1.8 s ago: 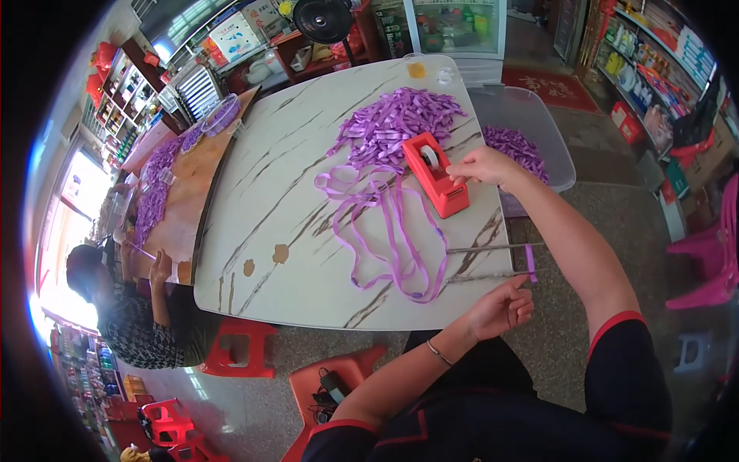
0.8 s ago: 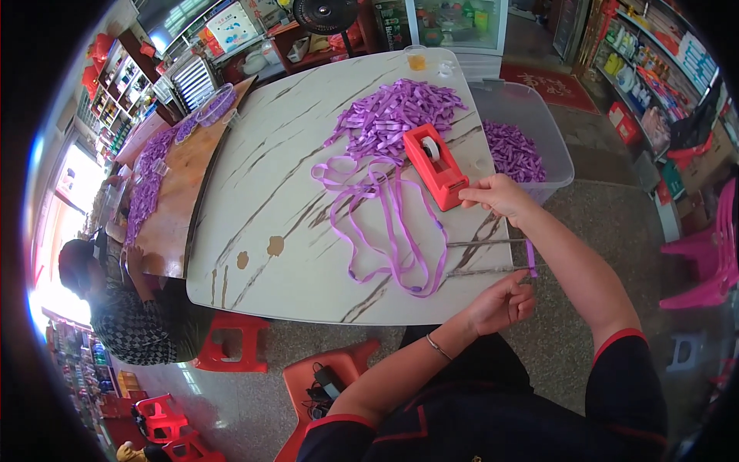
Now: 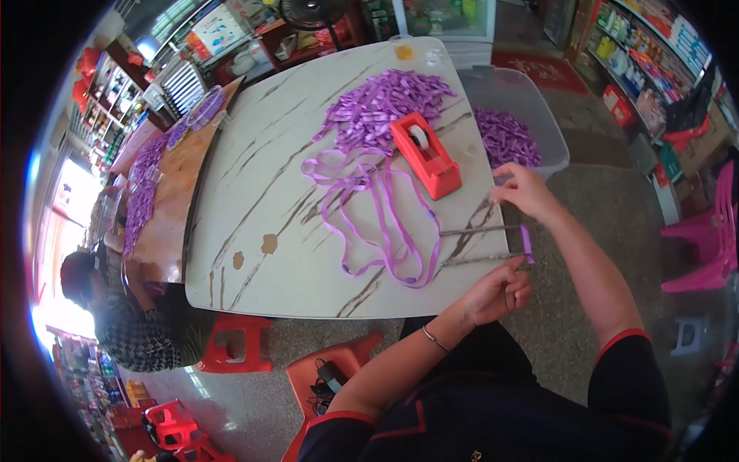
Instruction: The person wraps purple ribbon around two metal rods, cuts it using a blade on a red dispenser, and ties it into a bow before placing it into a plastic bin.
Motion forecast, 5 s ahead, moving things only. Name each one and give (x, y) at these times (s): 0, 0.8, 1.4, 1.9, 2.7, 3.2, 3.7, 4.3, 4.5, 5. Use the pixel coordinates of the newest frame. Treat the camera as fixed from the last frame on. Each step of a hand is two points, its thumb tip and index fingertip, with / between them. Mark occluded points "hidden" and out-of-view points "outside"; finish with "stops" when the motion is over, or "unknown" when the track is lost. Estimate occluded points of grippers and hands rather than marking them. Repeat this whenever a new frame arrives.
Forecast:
right hand: (494, 191)/(497, 174) (520, 239)/(507, 211) (536, 221)/(527, 223) (511, 240)/(493, 236) (526, 233)/(517, 242) (526, 239)/(518, 243) (510, 241)/(502, 248) (522, 231)/(520, 253) (516, 234)/(513, 251) (520, 231)/(504, 235)

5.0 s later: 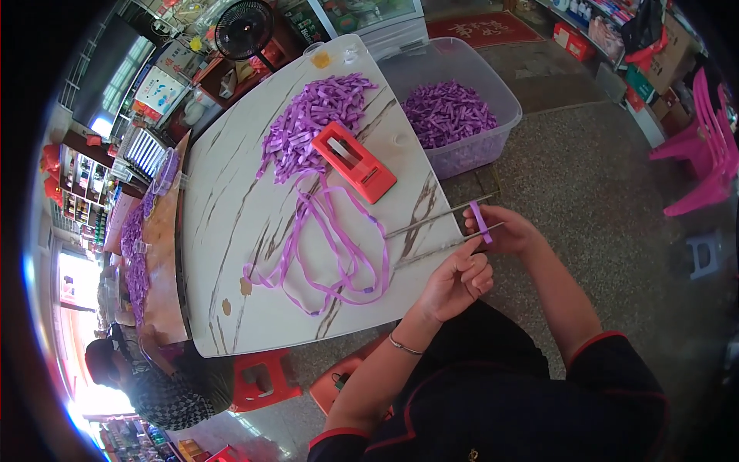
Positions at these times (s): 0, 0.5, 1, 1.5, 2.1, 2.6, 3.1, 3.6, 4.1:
wound purple ribbon bundle: (480, 223) (485, 222) (567, 221) (482, 267) (434, 273) hidden hidden hidden hidden
purple ribbon loop: (356, 246) (356, 246) (356, 246) (356, 246) (356, 246) (356, 246) (362, 242) (430, 225) (557, 273)
left hand: (471, 257)/(487, 236) (476, 250)/(494, 247) (485, 248)/(505, 237) (464, 264)/(469, 250) (425, 277)/(429, 260) (288, 145)/(277, 129) (315, 267)/(280, 248) (330, 264)/(293, 250) (466, 245)/(469, 217)
right hand: (482, 207)/(467, 215) (478, 199)/(480, 213) (561, 195)/(555, 214) (496, 245)/(490, 278) (452, 262)/(456, 278) (410, 264)/(410, 266) (383, 225)/(388, 217) (446, 141)/(432, 141) (558, 231)/(552, 224)

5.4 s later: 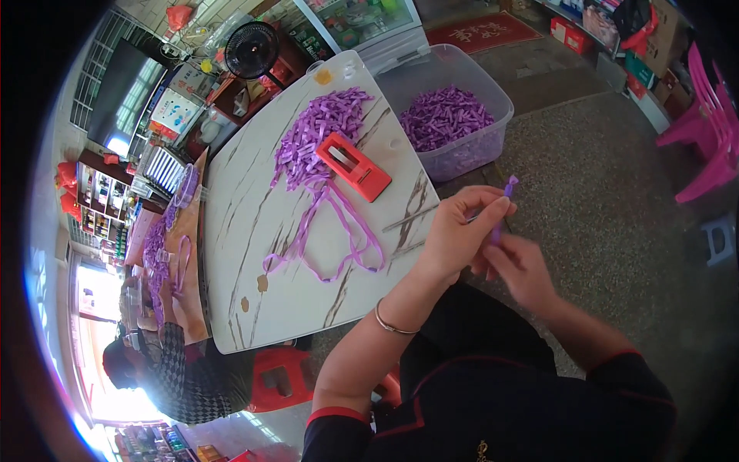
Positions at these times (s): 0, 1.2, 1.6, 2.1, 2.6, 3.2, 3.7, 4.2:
purple ribbon loop: (501, 214) (498, 239) (485, 258) (475, 254) (449, 274) (477, 257) (469, 187) (464, 205)
left hand: (499, 203)/(505, 208) (424, 261)/(428, 274) (437, 260)/(438, 277) (440, 262)/(440, 274) (450, 275)/(451, 280) (466, 245)/(468, 241) (444, 190)/(444, 189) (459, 191)/(454, 192)
right hand: (485, 252)/(475, 252) (550, 227)/(565, 171) (491, 289)/(506, 180) (462, 256)/(460, 246) (489, 264)/(492, 267) (505, 247)/(507, 260) (484, 194)/(482, 201) (474, 208)/(471, 213)

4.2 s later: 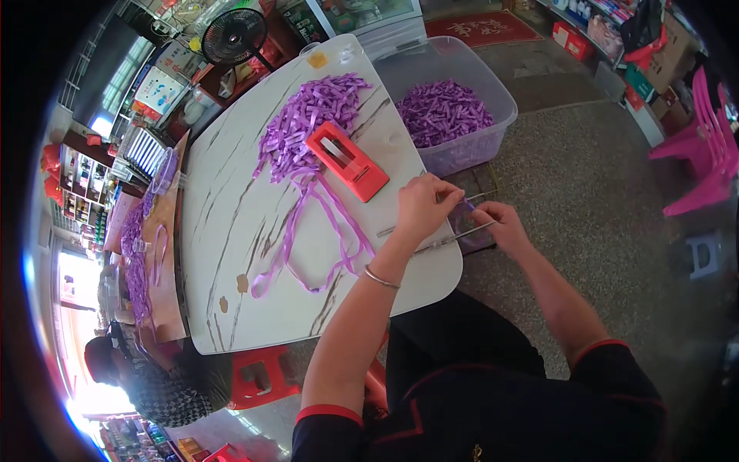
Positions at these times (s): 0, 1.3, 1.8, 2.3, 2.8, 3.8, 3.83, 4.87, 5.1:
purple ribbon loop: (469, 214) (493, 288) (495, 291) (495, 232) (449, 163) (482, 244) (480, 238) (472, 221) (472, 217)
right hand: (474, 214)/(470, 219) (511, 376)/(508, 373) (514, 378)/(505, 377) (567, 236)/(535, 233) (424, 86)/(413, 100) (509, 294)/(492, 294) (505, 277)/(487, 276) (479, 232)/(475, 237) (476, 231)/(479, 238)

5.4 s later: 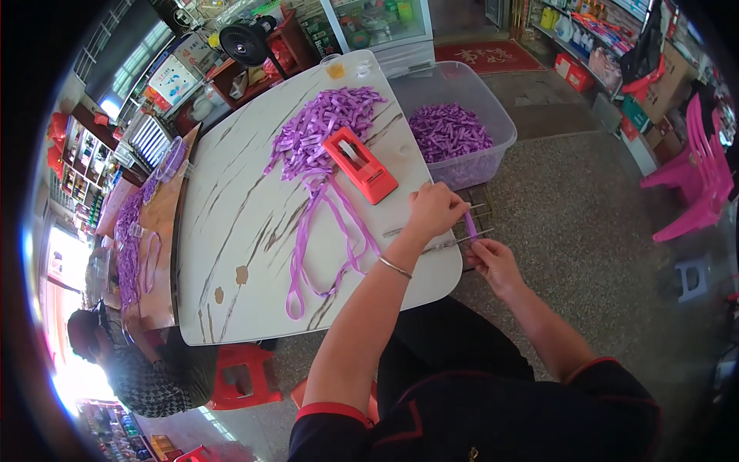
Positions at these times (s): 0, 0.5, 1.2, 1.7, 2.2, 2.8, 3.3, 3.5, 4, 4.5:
left hand: (466, 209)/(459, 210) (465, 252)/(473, 257) (469, 256)/(476, 243) (473, 256)/(467, 252) (475, 252)/(468, 253) (474, 256)/(476, 247) (473, 261)/(475, 251) (473, 260)/(475, 248) (470, 260)/(480, 238) (470, 259)/(478, 240)
right hand: (475, 244)/(472, 245) (477, 241)/(479, 249) (474, 213)/(475, 226) (371, 160)/(379, 166) (369, 152)/(372, 155) (391, 181)/(399, 186) (411, 182)/(422, 178) (434, 187)/(439, 190) (473, 224)/(480, 219) (476, 224)/(488, 215)

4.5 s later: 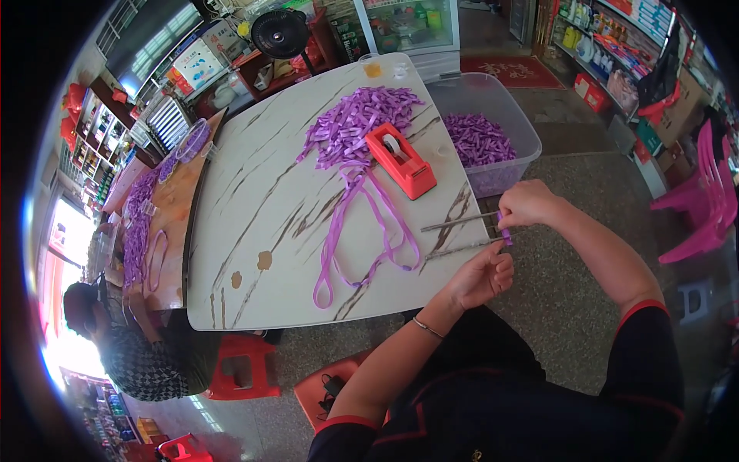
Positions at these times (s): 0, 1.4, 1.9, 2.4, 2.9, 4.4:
right hand: (505, 229)/(516, 220) (495, 229)/(492, 236) (515, 215)/(504, 230) (511, 223)/(506, 229) (496, 234)/(489, 238) (505, 228)/(513, 231)

